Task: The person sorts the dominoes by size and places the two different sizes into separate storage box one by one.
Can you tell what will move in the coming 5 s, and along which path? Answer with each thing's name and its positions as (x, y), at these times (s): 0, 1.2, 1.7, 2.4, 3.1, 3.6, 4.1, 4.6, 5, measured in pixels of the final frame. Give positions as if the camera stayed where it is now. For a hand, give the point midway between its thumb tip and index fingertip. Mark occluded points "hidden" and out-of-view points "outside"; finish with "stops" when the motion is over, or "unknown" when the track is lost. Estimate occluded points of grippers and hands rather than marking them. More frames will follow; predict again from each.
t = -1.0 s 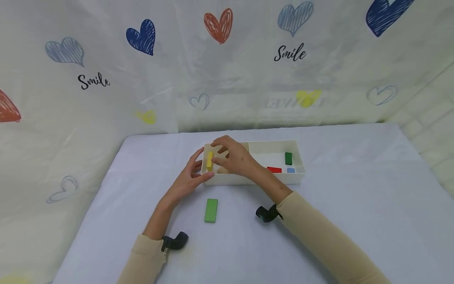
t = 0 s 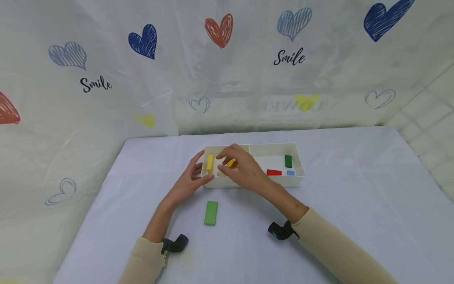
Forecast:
right hand: (222, 164) (224, 182) (224, 190) (223, 199) (222, 209) (220, 212) (216, 218) stops

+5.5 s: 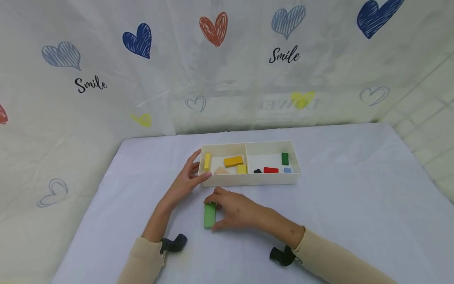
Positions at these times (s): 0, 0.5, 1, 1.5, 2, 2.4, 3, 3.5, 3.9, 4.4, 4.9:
large light green domino: (209, 215) (210, 212) (210, 208) (209, 205) (208, 195) (210, 188) (211, 182) (212, 176) (214, 169) (216, 163) (217, 157)
right hand: (213, 219) (214, 215) (214, 211) (213, 207) (211, 198) (212, 189) (214, 183) (216, 177) (217, 171) (219, 164) (221, 159)

